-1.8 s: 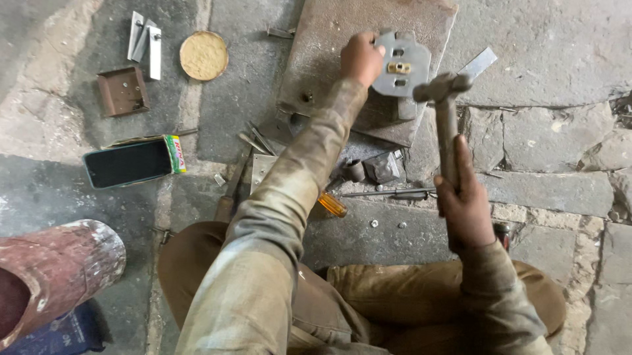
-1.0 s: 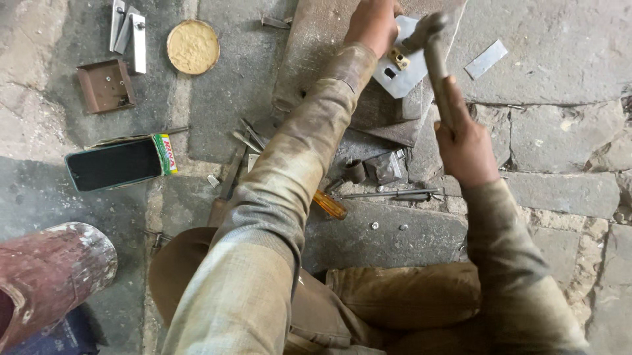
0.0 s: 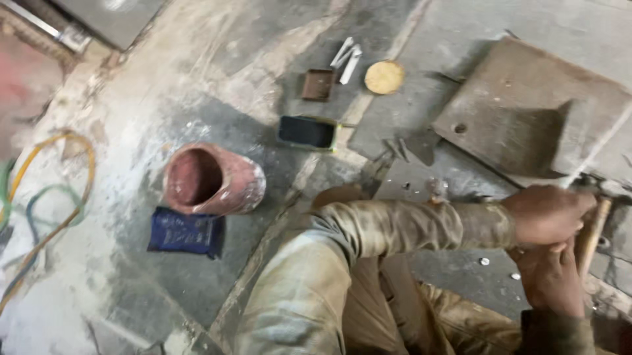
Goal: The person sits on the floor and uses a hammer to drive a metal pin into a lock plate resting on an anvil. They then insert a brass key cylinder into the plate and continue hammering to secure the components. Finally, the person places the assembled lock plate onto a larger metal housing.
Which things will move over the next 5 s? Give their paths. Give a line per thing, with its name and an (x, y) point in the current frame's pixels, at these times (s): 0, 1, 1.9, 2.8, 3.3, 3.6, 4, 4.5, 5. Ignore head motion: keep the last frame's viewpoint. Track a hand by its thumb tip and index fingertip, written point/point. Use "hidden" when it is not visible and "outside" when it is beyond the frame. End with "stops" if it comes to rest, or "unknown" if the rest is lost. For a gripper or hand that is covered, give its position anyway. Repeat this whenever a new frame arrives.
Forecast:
ball-peen hammer with wooden handle: (591, 235) (599, 276) stops
rounded slotted lock plate with brass hub: (551, 178) (576, 328) outside outside outside outside outside outside outside
rectangular metal housing plate with black lock box: (415, 187) (405, 175) outside outside outside outside outside outside outside
left hand: (579, 226)/(580, 213) (404, 170)/(399, 153) outside outside outside outside outside outside outside
right hand: (549, 226)/(560, 199) outside/(610, 329) outside outside outside outside outside outside outside

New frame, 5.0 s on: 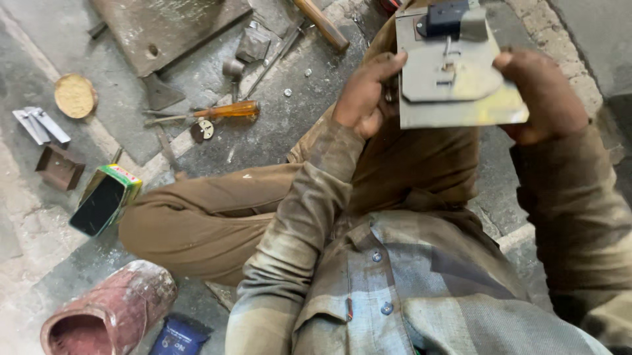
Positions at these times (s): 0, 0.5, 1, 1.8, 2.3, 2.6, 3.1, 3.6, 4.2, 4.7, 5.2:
ball-peen hammer with wooden handle: (318, 20) (318, 20) (318, 20) (318, 20) (318, 20) (318, 20) (318, 20) outside outside outside outside
rounded slotted lock plate with brass hub: (448, 69) (433, 45) (414, 40) outside outside outside outside (181, 5) (185, 3) (182, 4) (178, 3)
rectangular metal housing plate with black lock box: (451, 57) (436, 6) outside outside outside stops
small rectangular steel anvil bar: outside outside outside outside outside outside (229, 15) outside stops
left hand: (399, 54)/(409, 62) (367, 46)/(382, 49) (384, 22)/outside outside outside outside outside outside/(185, 0) outside outside/(187, 1) outside
right hand: (500, 67)/(485, 75) (503, 17)/(471, 38) (482, 17)/(454, 11) outside (309, 6)/outside outside (226, 40)/outside (305, 14)/outside (261, 22)/outside (261, 16)/outside (266, 16)/outside

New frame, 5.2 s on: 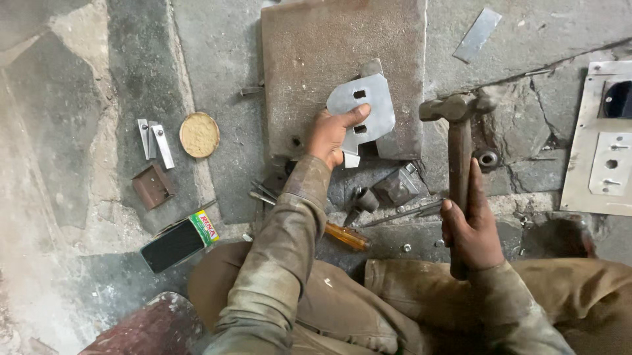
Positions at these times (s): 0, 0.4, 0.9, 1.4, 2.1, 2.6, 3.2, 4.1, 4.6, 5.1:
ball-peen hammer with wooden handle: (459, 168) (449, 147) (459, 122) (467, 115) (428, 137) (443, 149) (505, 137) (434, 153) (456, 115) (481, 118)
rounded slotted lock plate with brass hub: (360, 110) (360, 110) (358, 112) (358, 112) (355, 108) (354, 112) (355, 115) (352, 120) stops
left hand: (366, 109)/(364, 102) (364, 107)/(363, 102) (359, 110)/(359, 109) (363, 108)/(363, 108) (360, 106)/(358, 105) (357, 108)/(357, 105) (358, 113)/(358, 111) (358, 115)/(358, 114) (348, 111)/(353, 111) (350, 112)/(351, 110)
right hand: (445, 203)/(476, 160) (443, 188)/(474, 137) (447, 163)/(478, 112) (457, 172)/(501, 109) (431, 172)/(453, 119) (440, 189)/(462, 139) (457, 189)/(506, 147) (439, 174)/(443, 154) (436, 155)/(468, 115) (475, 152)/(483, 106)

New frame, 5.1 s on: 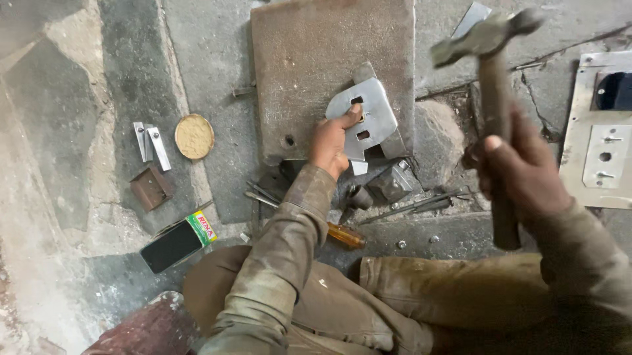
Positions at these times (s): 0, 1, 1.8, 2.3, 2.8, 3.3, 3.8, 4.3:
ball-peen hammer with wooden handle: (496, 113) (432, 118) (450, 121) (512, 111) (433, 161) (456, 126) (481, 109) (435, 123)
rounded slotted lock plate with brass hub: (361, 116) (353, 123) (348, 118) (350, 117) (348, 127) (357, 126) stops
left hand: (358, 106)/(360, 103) (348, 113)/(351, 110) (341, 111)/(343, 110) (343, 110)/(346, 110) (347, 116)/(350, 114) (353, 118)/(355, 118) (349, 118)/(353, 120) (349, 116)/(351, 112)
right hand: (491, 147)/(501, 95) (438, 132)/(443, 89) (450, 137)/(451, 90) (478, 142)/(493, 107) (432, 172)/(439, 129) (450, 148)/(470, 104) (454, 132)/(472, 93) (433, 137)/(433, 95)

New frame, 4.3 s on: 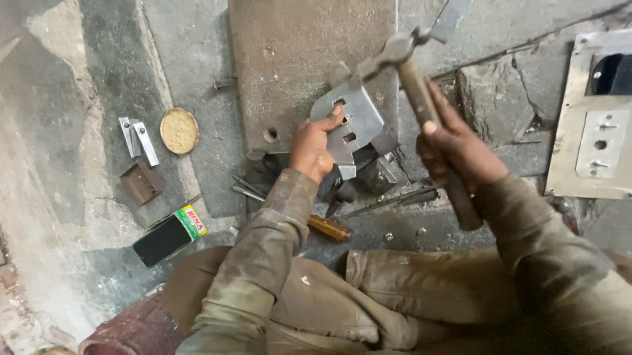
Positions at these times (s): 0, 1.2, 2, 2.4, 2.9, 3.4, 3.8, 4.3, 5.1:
ball-peen hammer with wooden handle: (428, 116) (446, 201) (459, 241) (486, 223) (563, 152) (509, 139) (450, 140) (464, 125) (461, 157)
rounded slotted lock plate with brass hub: (346, 120) (354, 128) (370, 152) (378, 128) (372, 124) (369, 126) (364, 124) (361, 122) (355, 119)
left hand: (339, 108)/(342, 104) (349, 118)/(352, 114) (370, 151)/(372, 141) (375, 123)/(375, 117) (371, 115)/(368, 112) (367, 115)/(362, 112) (361, 115)/(356, 110) (355, 114)/(351, 110) (349, 111)/(346, 107)
right hand: (424, 133)/(427, 85) (442, 207)/(443, 168) (434, 175)/(451, 145) (475, 217)/(475, 204) (533, 189)/(543, 171) (503, 164)/(552, 99) (462, 157)/(481, 91) (467, 155)/(504, 87) (473, 179)/(501, 110)

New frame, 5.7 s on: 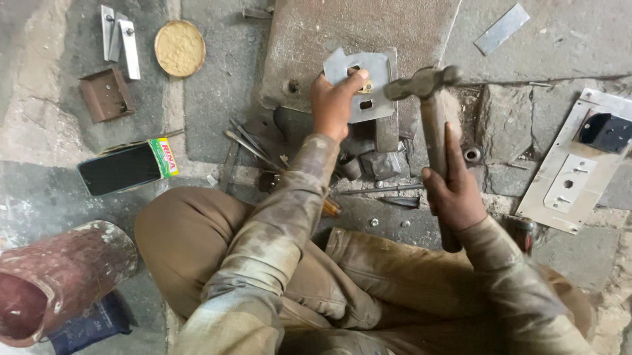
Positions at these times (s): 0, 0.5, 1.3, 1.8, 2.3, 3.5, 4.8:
ball-peen hammer with wooden handle: (436, 146) (435, 128) (463, 280) stops
rounded slotted lock plate with brass hub: (361, 87) (364, 92) (513, 354) outside outside outside outside
rectangular metal housing plate with black lock box: (578, 161) (578, 161) (578, 161) (591, 162) (547, 319) (490, 326) (506, 309)
left hand: (366, 76)/(361, 74) (369, 82)/(366, 78) (483, 351)/(513, 334) outside/(483, 326) outside outside outside/(501, 352)
right hand: (432, 170)/(467, 121) (432, 155)/(463, 103) (582, 251)/(614, 228) (590, 226)/(627, 201) outside outside outside

